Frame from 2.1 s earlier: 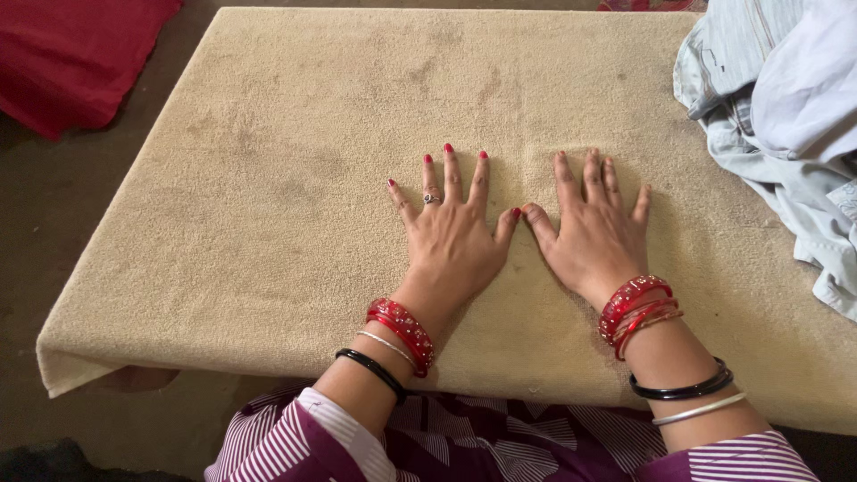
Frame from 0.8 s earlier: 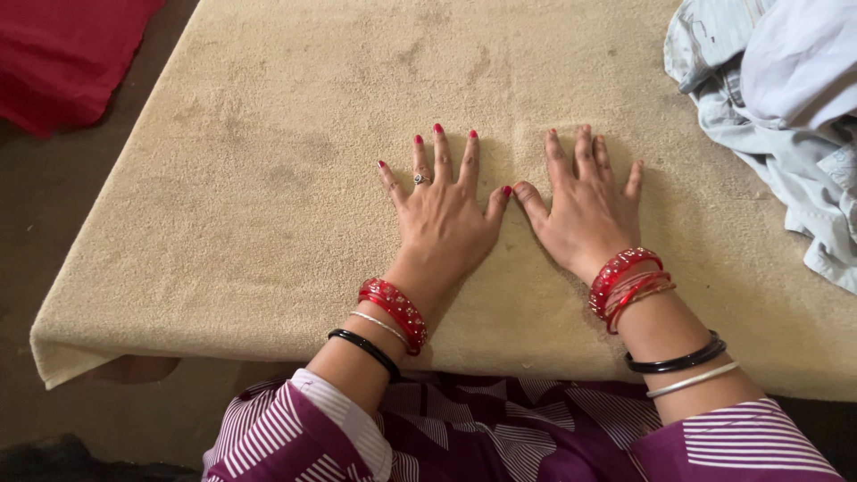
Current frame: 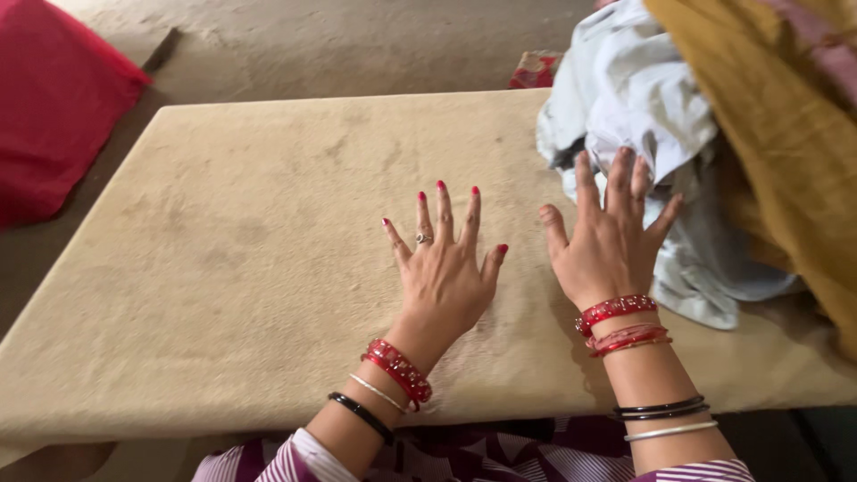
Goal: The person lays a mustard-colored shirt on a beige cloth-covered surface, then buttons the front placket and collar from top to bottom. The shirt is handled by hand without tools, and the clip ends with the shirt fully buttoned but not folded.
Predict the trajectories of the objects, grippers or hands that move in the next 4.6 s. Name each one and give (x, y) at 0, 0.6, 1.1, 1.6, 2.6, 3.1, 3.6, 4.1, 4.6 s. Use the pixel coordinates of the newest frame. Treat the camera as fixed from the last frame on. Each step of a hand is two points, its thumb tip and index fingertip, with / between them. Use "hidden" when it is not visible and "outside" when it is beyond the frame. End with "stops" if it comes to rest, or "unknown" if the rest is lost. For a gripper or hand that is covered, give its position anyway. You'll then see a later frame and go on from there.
mustard shirt with blue collar band: (783, 120) (808, 117) (786, 89) (739, 119) (569, 164) (550, 166) (572, 155) (608, 135) (631, 139)
left hand: (503, 247)/(471, 187) (682, 177)/(672, 141) (713, 152)/(683, 158) (565, 123)/(566, 117) (254, 231)/(264, 224) (433, 309)/(400, 219) (357, 240)/(354, 210) (502, 279)/(487, 190) (459, 217)/(485, 207)
right hand: (545, 208)/(584, 153) (758, 207)/(793, 199) (773, 192)/(784, 197) (692, 180)/(651, 191) (674, 186)/(730, 179) (454, 236)/(446, 187) (544, 179)/(537, 181) (557, 216)/(539, 209) (774, 159)/(702, 152)

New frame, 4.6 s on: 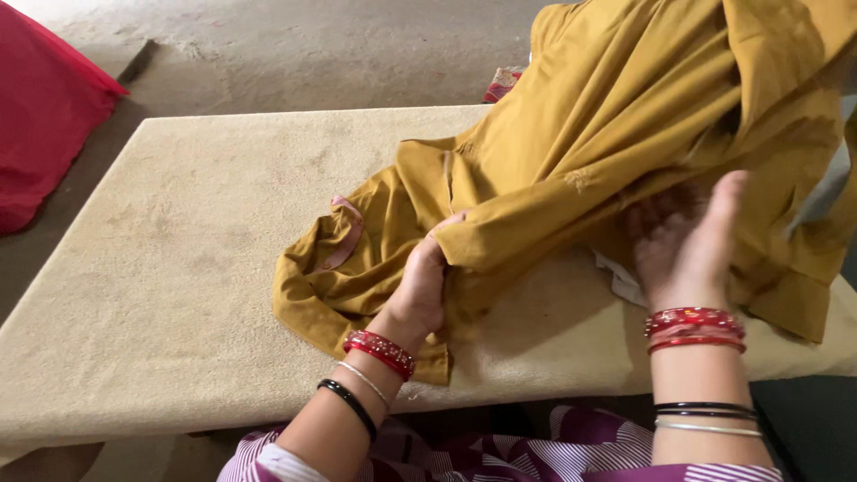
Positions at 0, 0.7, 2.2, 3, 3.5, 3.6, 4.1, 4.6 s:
mustard shirt with blue collar band: (616, 154) (549, 190) (383, 255) (390, 263) (385, 271) stops
left hand: (454, 228)/(478, 217) (391, 303)/(391, 239) (374, 267)/(370, 258) (361, 246)/(323, 191) (355, 250)/(365, 220) (365, 247)/(369, 228) (356, 249)/(352, 183) (359, 262)/(331, 214)
right hand: (745, 173)/(680, 165) (568, 221)/(562, 184) (440, 240)/(450, 245) (482, 205)/(465, 187) (427, 235)/(425, 262) (415, 254)/(425, 261) (426, 269)/(430, 237) (472, 239)/(488, 224)

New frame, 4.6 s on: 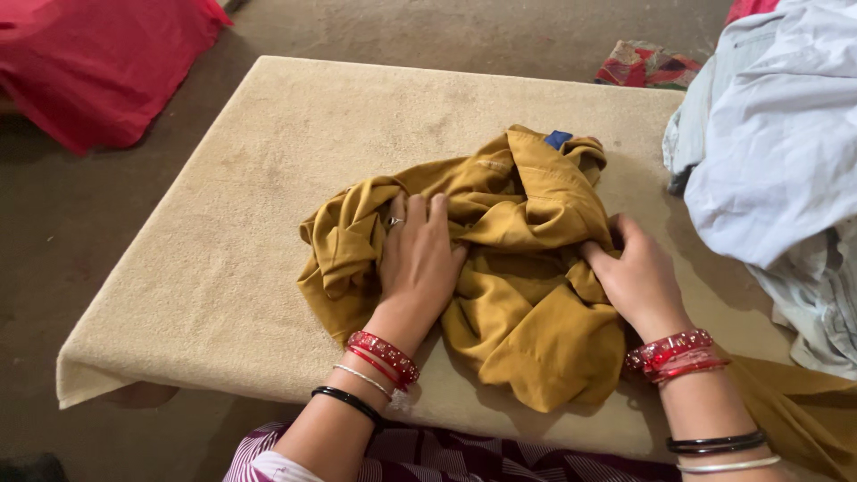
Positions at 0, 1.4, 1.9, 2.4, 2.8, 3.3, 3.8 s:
mustard shirt with blue collar band: (485, 268) (360, 275) (423, 277) (376, 276) (435, 273) stops
left hand: (462, 251)/(441, 196) (457, 229)/(465, 219) (411, 189)/(409, 168) (487, 255)/(504, 238) (435, 229)/(427, 185) (428, 212)/(409, 181) (412, 237)/(416, 195)
right hand: (585, 244)/(603, 229) (548, 263)/(535, 220) (731, 214)/(728, 218) (554, 263)/(540, 235) (644, 220)/(653, 216) (598, 214)/(628, 194) (658, 221)/(647, 208)

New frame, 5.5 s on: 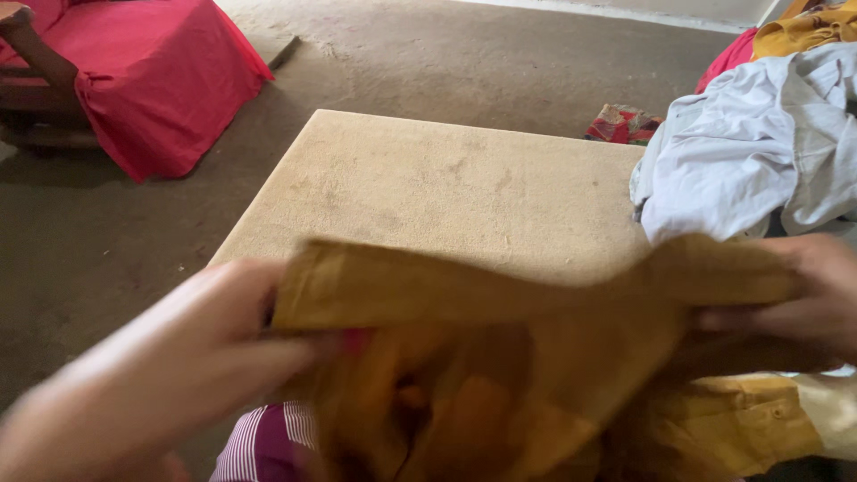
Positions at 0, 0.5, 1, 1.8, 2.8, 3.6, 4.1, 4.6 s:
mustard shirt with blue collar band: (516, 375) (511, 291) (505, 298) (482, 282) (509, 283) (502, 292) (476, 279) (468, 266)
left hand: (348, 340)/(387, 296) (500, 201)/(485, 128) (494, 283)/(483, 256) (489, 219)/(494, 233) (490, 225)/(481, 214) (497, 214)/(491, 192) (449, 206)/(441, 176) (406, 214)/(397, 214)
right hand: (710, 319)/(689, 281) (574, 184)/(599, 152) (591, 242)/(620, 232) (505, 312)/(485, 279) (637, 228)/(650, 222) (590, 304)/(602, 276) (511, 255)/(504, 260) (439, 185)/(461, 151)

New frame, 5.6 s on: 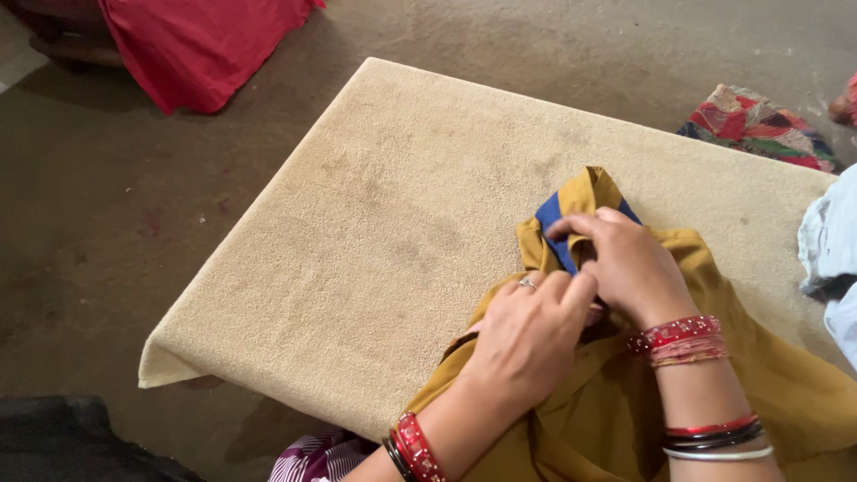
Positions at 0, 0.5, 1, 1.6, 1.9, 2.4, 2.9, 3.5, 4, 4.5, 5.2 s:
mustard shirt with blue collar band: (603, 382) (602, 363) (619, 377) (619, 380) (621, 380) (619, 376) (625, 379) stops
left hand: (577, 317)/(584, 297) (484, 241)/(489, 241) (586, 370)/(573, 366) (570, 324)/(568, 313) (551, 338)/(556, 299) (575, 300)/(568, 284) (604, 352)/(572, 328) (593, 357)/(587, 344) (565, 337)/(555, 305) (578, 341)/(560, 319) (599, 342)/(591, 332)
right hand: (587, 259)/(557, 226) (676, 167)/(671, 144) (654, 274)/(660, 266) (656, 312)/(670, 266) (647, 313)/(657, 267) (646, 318)/(653, 257) (620, 347)/(641, 322) (640, 333)/(651, 322) (602, 334)/(617, 330) (608, 335)/(613, 337) (610, 352)/(601, 345)

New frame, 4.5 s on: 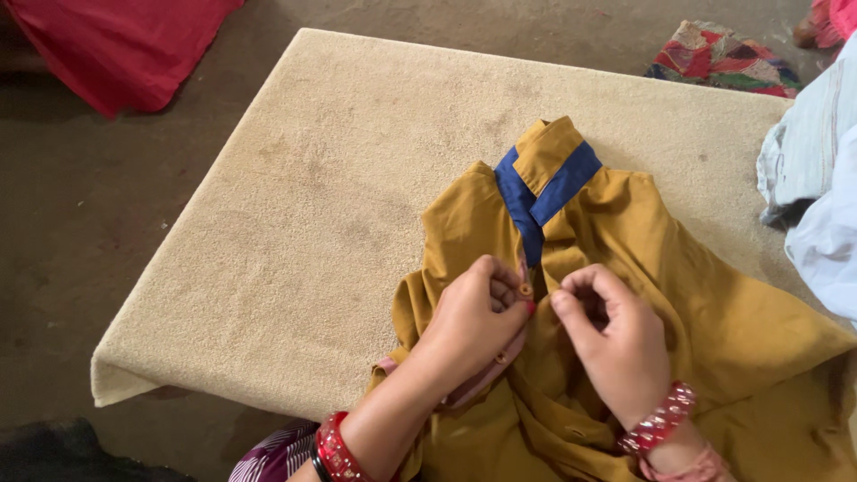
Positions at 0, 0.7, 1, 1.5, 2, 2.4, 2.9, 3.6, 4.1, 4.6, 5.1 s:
mustard shirt with blue collar band: (569, 341) (575, 342) (577, 346) (579, 344) (578, 343) (579, 351) (583, 365) (584, 368) (584, 365) stops
left hand: (528, 305)/(510, 285) (545, 304)/(538, 294) (552, 297)/(541, 297) (555, 298)/(551, 294) (551, 297)/(545, 290) (557, 298)/(554, 291) (559, 308)/(559, 301) (571, 301)/(562, 303) (568, 309)/(561, 301) stops
right hand: (557, 296)/(563, 297) (563, 313)/(554, 306) (565, 311)/(557, 306) (572, 302)/(573, 299) (579, 298)/(575, 303) (594, 293)/(582, 289) (593, 303)/(585, 297) (576, 317)/(587, 303) (587, 319)/(591, 306) (587, 320)/(593, 305) (589, 305)/(587, 301)

